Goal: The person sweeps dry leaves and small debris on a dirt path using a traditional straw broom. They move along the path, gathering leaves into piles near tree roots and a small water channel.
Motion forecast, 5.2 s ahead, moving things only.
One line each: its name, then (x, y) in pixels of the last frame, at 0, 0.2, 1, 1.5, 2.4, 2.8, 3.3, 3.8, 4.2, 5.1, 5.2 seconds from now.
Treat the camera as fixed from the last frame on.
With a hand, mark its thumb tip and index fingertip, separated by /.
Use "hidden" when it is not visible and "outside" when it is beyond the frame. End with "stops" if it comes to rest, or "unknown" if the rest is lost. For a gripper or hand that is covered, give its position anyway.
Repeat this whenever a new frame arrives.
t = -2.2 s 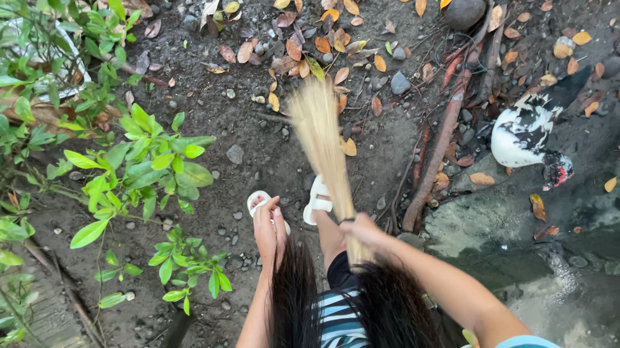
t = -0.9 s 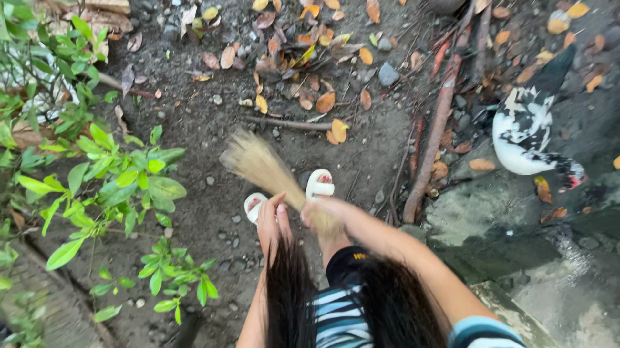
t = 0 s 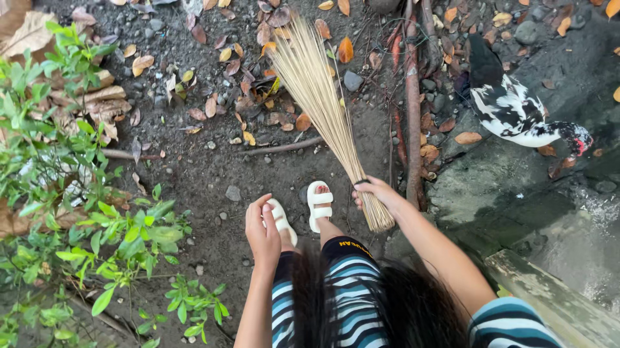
straw hand broom: (329, 121) (365, 154) (313, 122) (291, 97) (267, 57) (310, 62) (356, 62) (382, 52) (394, 57) (406, 78) (399, 81)
left hand: (265, 207)/(269, 197) (269, 187)/(273, 179) (223, 115)/(223, 108) (203, 101)/(212, 97) (230, 93)/(238, 92) (235, 98)/(242, 96) (281, 59)/(286, 57) (308, 17)/(311, 17) (324, 25)/(327, 25) (340, 43)/(343, 43) (337, 44)/(340, 43)
right hand: (357, 187)/(354, 181) (366, 201)/(365, 197) (283, 156)/(291, 150) (277, 148)/(289, 134) (293, 134)/(302, 109) (296, 98)/(312, 89) (330, 88)/(333, 86) (369, 96)/(375, 87) (388, 95)/(391, 89) (424, 116)/(422, 99) (421, 118)/(418, 106)

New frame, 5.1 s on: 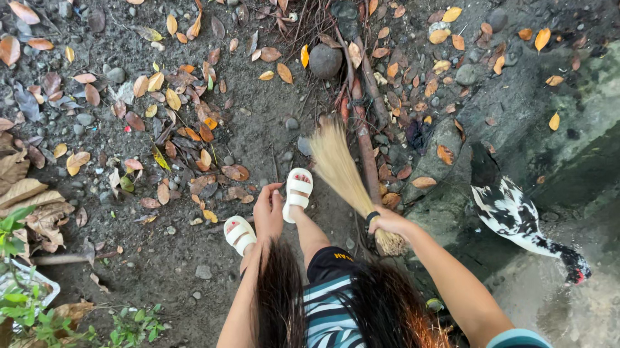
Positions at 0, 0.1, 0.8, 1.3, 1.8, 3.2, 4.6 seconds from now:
straw hand broom: (351, 186) (345, 186) (364, 169) (308, 193) (252, 186) (251, 144) (271, 85)
left hand: (276, 193)/(279, 188) (272, 194)/(276, 187) (254, 203)/(259, 196) (252, 208)/(257, 201) (236, 207)/(242, 199) (182, 188)/(189, 182) (250, 152)/(254, 147)
right hand: (372, 231)/(370, 203) (370, 231)/(367, 207) (380, 221)/(389, 190) (313, 243)/(325, 216) (270, 237)/(268, 209) (238, 201)/(256, 176) (324, 151)/(319, 122)

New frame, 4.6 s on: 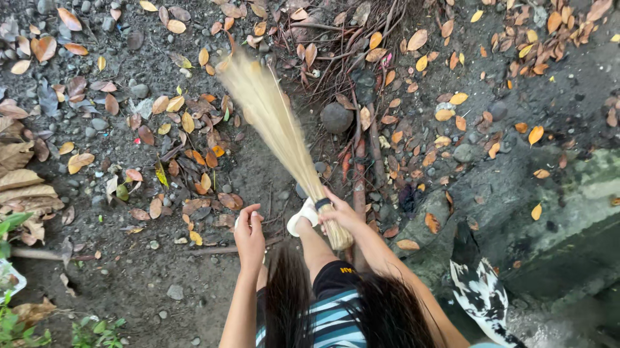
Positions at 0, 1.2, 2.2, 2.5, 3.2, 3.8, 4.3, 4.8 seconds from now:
straw hand broom: (286, 145) (361, 143) (340, 169) (354, 144) (369, 101) (296, 60) (266, 76) (283, 87)
left hand: (254, 212)/(259, 206) (244, 141)/(250, 137) (223, 124)/(233, 120) (222, 116)/(232, 113) (232, 84)/(239, 80) (226, 59)/(232, 58) (186, 108)/(193, 104) (176, 102)/(183, 98)
right hand: (321, 216)/(323, 186) (345, 164)/(343, 160) (313, 201)/(310, 201) (355, 211)/(361, 189) (370, 151)/(376, 136) (339, 123)/(335, 106) (302, 126)/(299, 112) (300, 126)/(302, 105)

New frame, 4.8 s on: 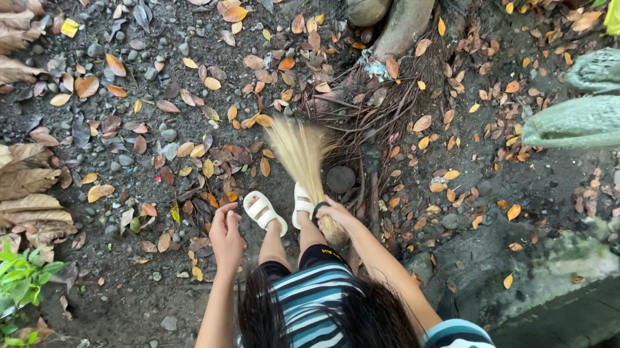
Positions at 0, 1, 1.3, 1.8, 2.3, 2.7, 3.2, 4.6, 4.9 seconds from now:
straw hand broom: (308, 176) (264, 186) (253, 172) (246, 164) (205, 133) (411, 95) (367, 83) (382, 115) (368, 123)
left hand: (231, 213)/(236, 207) (178, 232)/(184, 224) (156, 230)/(162, 222) (159, 219)/(167, 213) (163, 207)/(170, 199) (181, 173)/(187, 166) (238, 117)/(244, 112) (253, 114)/(260, 111) (253, 113)/(260, 109)
right hand: (319, 214)/(321, 191) (253, 207)/(252, 214) (273, 224)/(276, 205) (280, 227)/(279, 203) (266, 202)/(263, 174) (379, 126)/(385, 124) (384, 150)/(391, 131) (408, 178)/(411, 150) (371, 164)/(379, 146)

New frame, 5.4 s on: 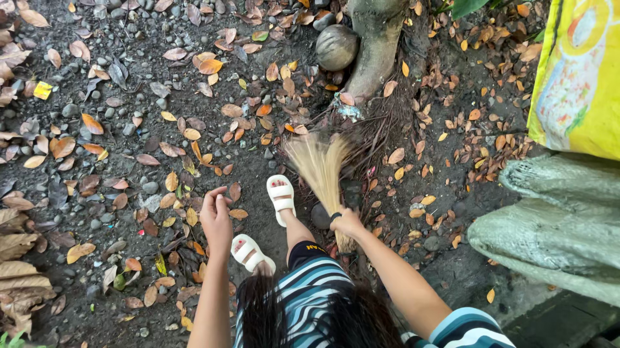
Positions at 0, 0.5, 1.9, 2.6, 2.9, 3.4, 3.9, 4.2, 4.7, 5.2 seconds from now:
straw hand broom: (325, 186) (304, 163) (324, 126) (260, 159) (289, 149) (286, 151) (283, 159) (242, 161) (209, 165) (244, 195)
left hand: (220, 196)/(227, 189) (220, 190)/(227, 184) (214, 202)/(220, 196) (207, 211)/(210, 205) (197, 221)/(200, 213) (199, 233)/(200, 225) (201, 238)/(203, 231) (206, 240)/(206, 232) (209, 244)/(209, 235) (197, 275)/(198, 266)
right hand: (331, 226)/(336, 205) (331, 217)/(334, 194) (323, 153)/(324, 149) (291, 180)/(288, 177) (315, 180)/(315, 180) (315, 184)/(314, 183) (309, 191)/(309, 184) (297, 185)/(294, 182) (235, 178)/(239, 184) (249, 213)/(250, 215)

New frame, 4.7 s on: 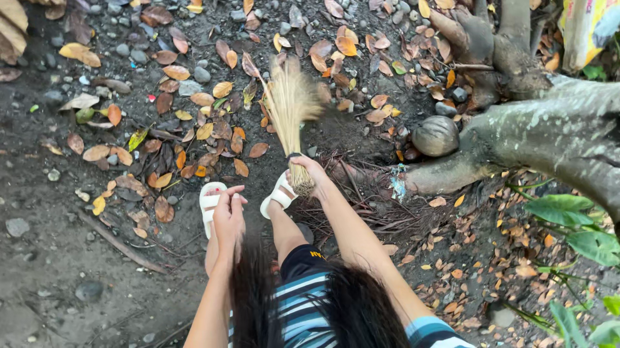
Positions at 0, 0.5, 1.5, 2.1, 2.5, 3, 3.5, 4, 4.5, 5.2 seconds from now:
straw hand broom: (291, 126) (298, 182) (142, 143) (190, 172) (91, 164) (125, 176) (148, 118) (182, 234) (176, 154) (180, 144)
left hand: (238, 195)/(243, 187) (204, 212)/(211, 204) (129, 268)/(135, 258) (132, 259)/(138, 250) (132, 267)/(137, 257) (107, 249)/(98, 238) (62, 283)/(21, 296) outside (154, 335)/(140, 337) (150, 310)/(137, 314)
right hand: (298, 158)/(295, 165) (285, 200)/(282, 200) (198, 220)/(196, 211) (204, 237)/(208, 237) (143, 215)/(128, 207) (153, 189)/(156, 201) (176, 170)/(181, 193) (219, 248)/(220, 255) (215, 175)/(222, 179) (238, 188)/(241, 188)

